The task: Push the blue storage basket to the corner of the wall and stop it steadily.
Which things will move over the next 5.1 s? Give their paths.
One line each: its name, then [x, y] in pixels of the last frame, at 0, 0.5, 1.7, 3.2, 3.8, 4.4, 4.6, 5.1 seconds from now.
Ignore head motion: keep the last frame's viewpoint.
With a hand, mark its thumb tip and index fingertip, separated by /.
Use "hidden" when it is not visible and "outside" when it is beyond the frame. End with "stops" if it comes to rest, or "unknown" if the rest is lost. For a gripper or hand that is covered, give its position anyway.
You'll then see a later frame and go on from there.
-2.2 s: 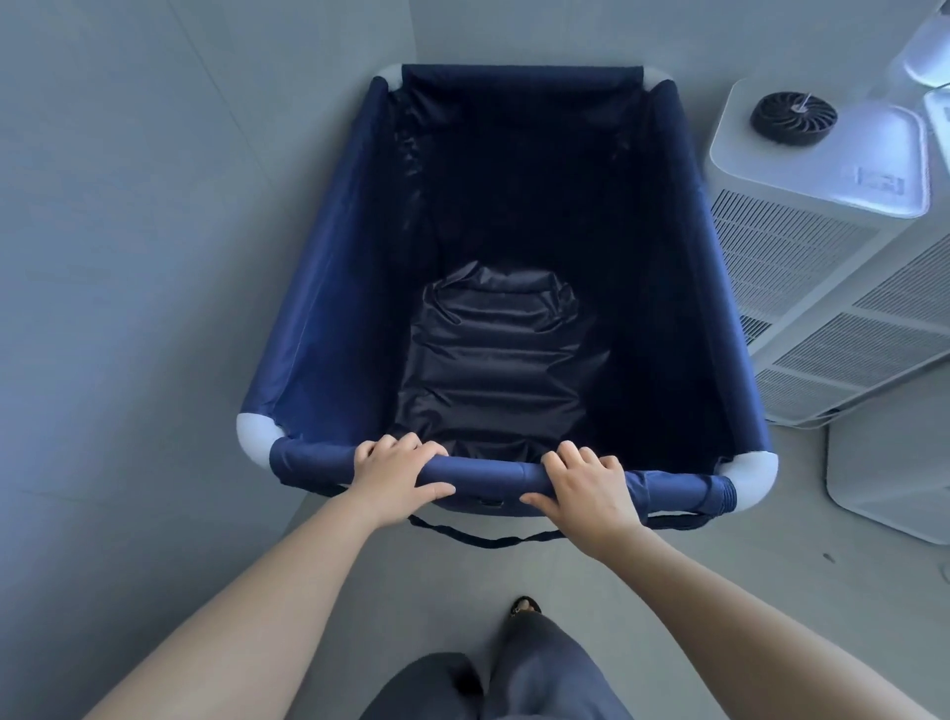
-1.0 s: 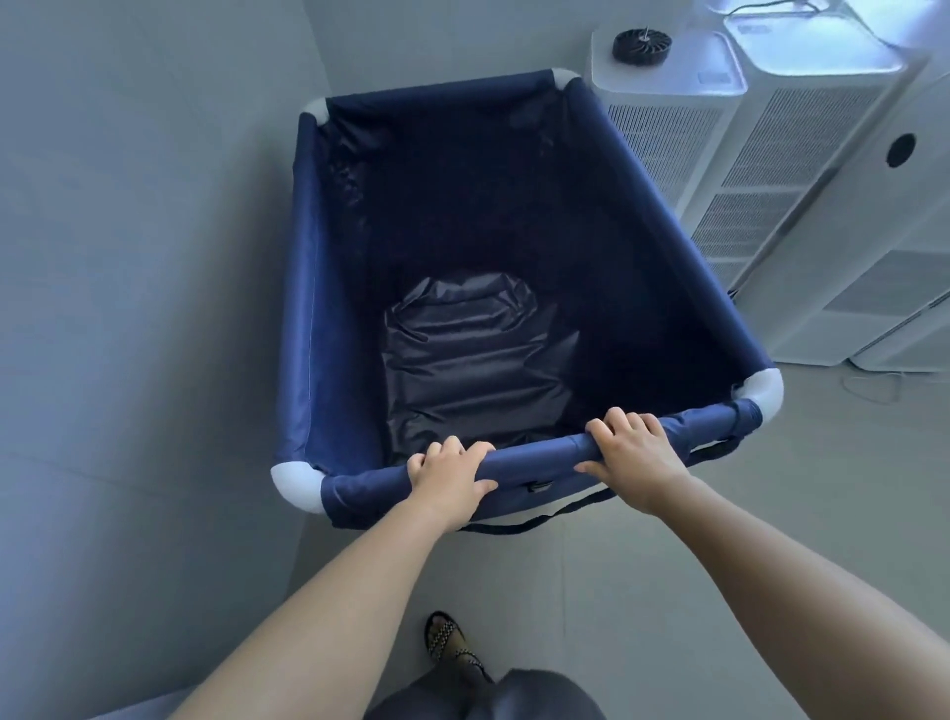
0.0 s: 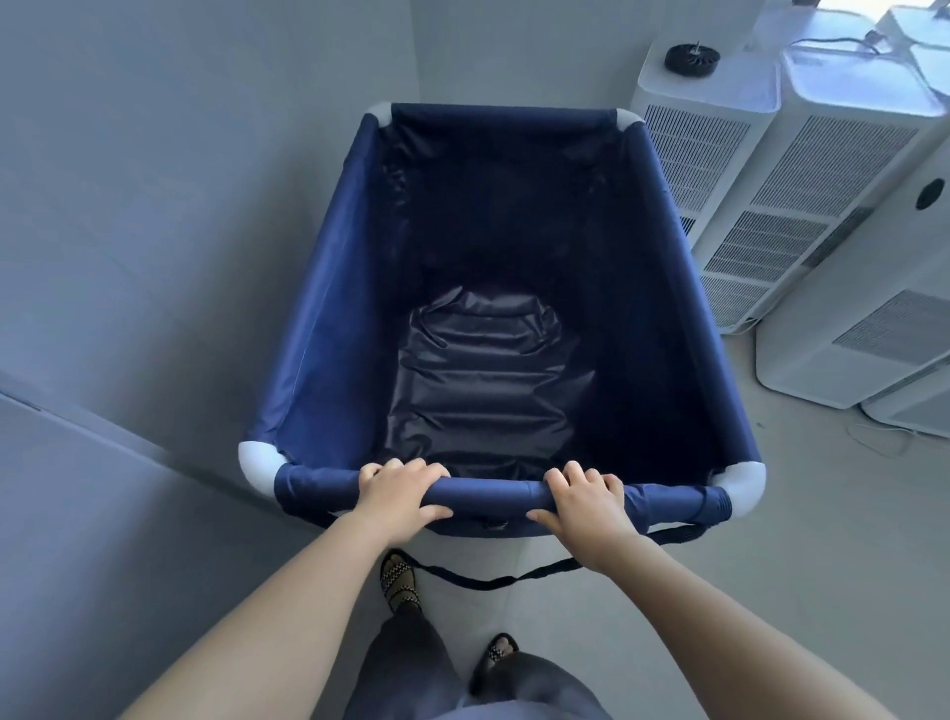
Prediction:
blue fabric storage basket: [502, 304] [497, 286] [461, 203] [451, 180] [426, 174] [419, 179] [419, 191] [418, 173]
left hand: [452, 500]/[446, 477] [448, 475]/[447, 452] [414, 355]/[418, 337] [366, 314]/[367, 301] [341, 304]/[339, 292] [339, 304]/[340, 293] [323, 316]/[327, 304] [321, 297]/[323, 286]
right hand: [528, 504]/[549, 480] [525, 479]/[546, 458] [476, 361]/[499, 353] [435, 334]/[462, 327] [403, 321]/[432, 317] [424, 323]/[446, 323] [411, 341]/[437, 338] [401, 315]/[426, 315]

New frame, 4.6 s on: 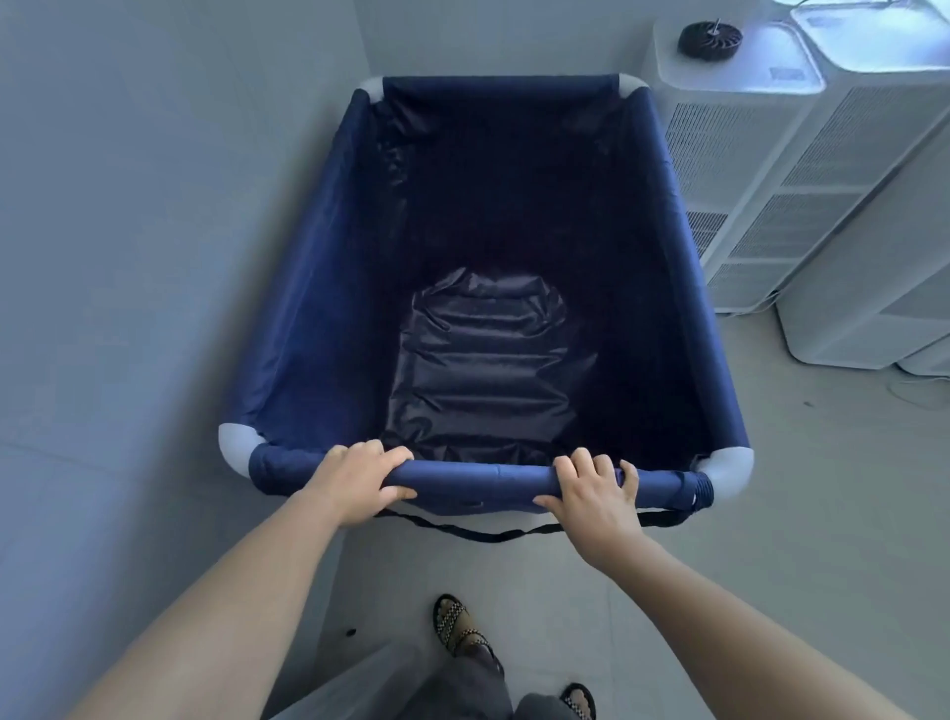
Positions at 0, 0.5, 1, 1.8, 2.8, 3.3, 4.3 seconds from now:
blue fabric storage basket: [494, 290] [482, 263] [469, 230] [481, 183] [483, 159] [475, 160] [468, 157]
left hand: [413, 482]/[406, 457] [398, 451]/[391, 430] [413, 406]/[406, 389] [431, 345]/[421, 320] [432, 311]/[421, 296] [433, 308]/[431, 291] [396, 300]/[404, 285]
right hand: [537, 491]/[560, 473] [511, 456]/[534, 441] [521, 402]/[540, 390] [527, 346]/[533, 328] [521, 313]/[533, 306] [522, 310]/[529, 299] [499, 312]/[511, 306]

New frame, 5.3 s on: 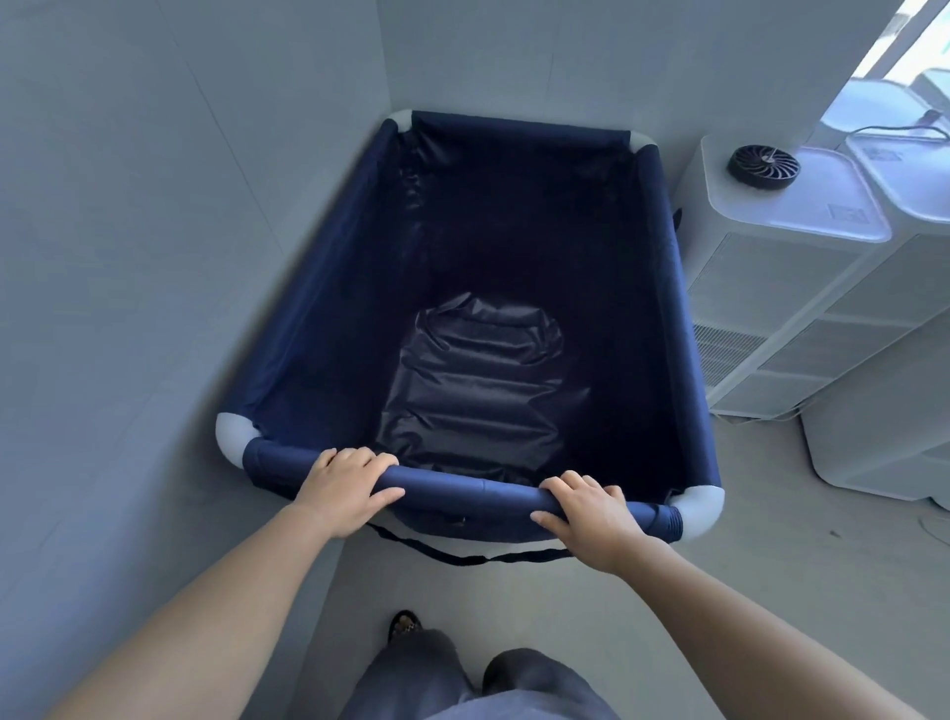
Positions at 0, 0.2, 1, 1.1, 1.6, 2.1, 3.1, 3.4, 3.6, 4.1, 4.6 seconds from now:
blue fabric storage basket: [494, 316] [490, 317] [473, 311] [473, 311] [474, 307] [476, 301] [480, 309] [482, 312] [482, 311] [485, 311] [481, 302]
left hand: [400, 482]/[394, 458] [392, 470]/[394, 461] [400, 452]/[373, 475] [401, 451]/[372, 475] [400, 452]/[377, 473] [402, 448]/[379, 467] [409, 479]/[406, 462] [410, 476]/[404, 464] [410, 476]/[404, 464] [411, 473]/[405, 461] [413, 468]/[409, 459]
right hand: [532, 508]/[541, 492] [527, 495]/[535, 488] [532, 483]/[541, 502] [532, 482]/[543, 503] [511, 501]/[542, 501] [509, 497]/[544, 495] [496, 502]/[527, 488] [495, 501]/[528, 486] [495, 500]/[527, 485] [495, 497]/[526, 481] [495, 490]/[528, 477]

